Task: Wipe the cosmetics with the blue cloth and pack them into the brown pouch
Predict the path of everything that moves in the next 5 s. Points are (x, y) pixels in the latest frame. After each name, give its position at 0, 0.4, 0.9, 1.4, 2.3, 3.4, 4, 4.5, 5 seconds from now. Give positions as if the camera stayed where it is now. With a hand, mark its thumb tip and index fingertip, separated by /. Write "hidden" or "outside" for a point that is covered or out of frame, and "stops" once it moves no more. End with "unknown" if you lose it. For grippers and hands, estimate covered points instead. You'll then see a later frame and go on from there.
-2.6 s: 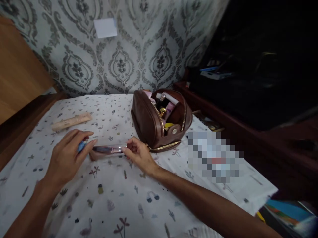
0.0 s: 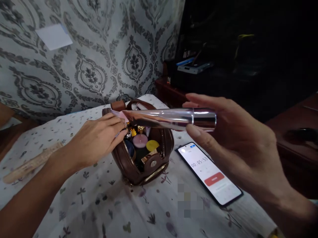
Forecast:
shiny rose-gold cosmetic tube: (171, 119) (147, 106) (137, 130) (140, 140) (135, 132) (140, 140) (134, 134) (142, 133) (149, 132)
blue cloth: (102, 157) (114, 137) (114, 138) hidden hidden hidden (111, 138) (110, 139) (119, 112)
left hand: (128, 131)/(125, 130) (125, 132)/(127, 130) (123, 131)/(126, 131) (123, 130)/(125, 131) (121, 131)/(123, 133) (119, 132)/(123, 132) (119, 133)/(123, 136) (119, 134)/(124, 135) (134, 133)/(133, 137)
right hand: (186, 126)/(187, 96) (149, 98)/(148, 88) (125, 112)/(125, 108) (130, 121)/(130, 116) (132, 134)/(133, 126) (133, 133)/(134, 127) (156, 157)/(149, 163) unknown

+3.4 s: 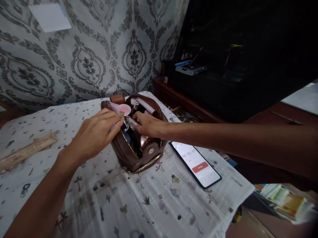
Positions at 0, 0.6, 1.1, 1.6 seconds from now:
shiny rose-gold cosmetic tube: (139, 132) (135, 125) (142, 125) (149, 124)
blue cloth: hidden (114, 128) (113, 128) (122, 104)
left hand: (123, 122)/(124, 123) (123, 123)/(124, 127) (123, 123)/(125, 126) (136, 124)/(134, 128)
right hand: (133, 125)/(134, 120) (155, 147)/(149, 152) unknown

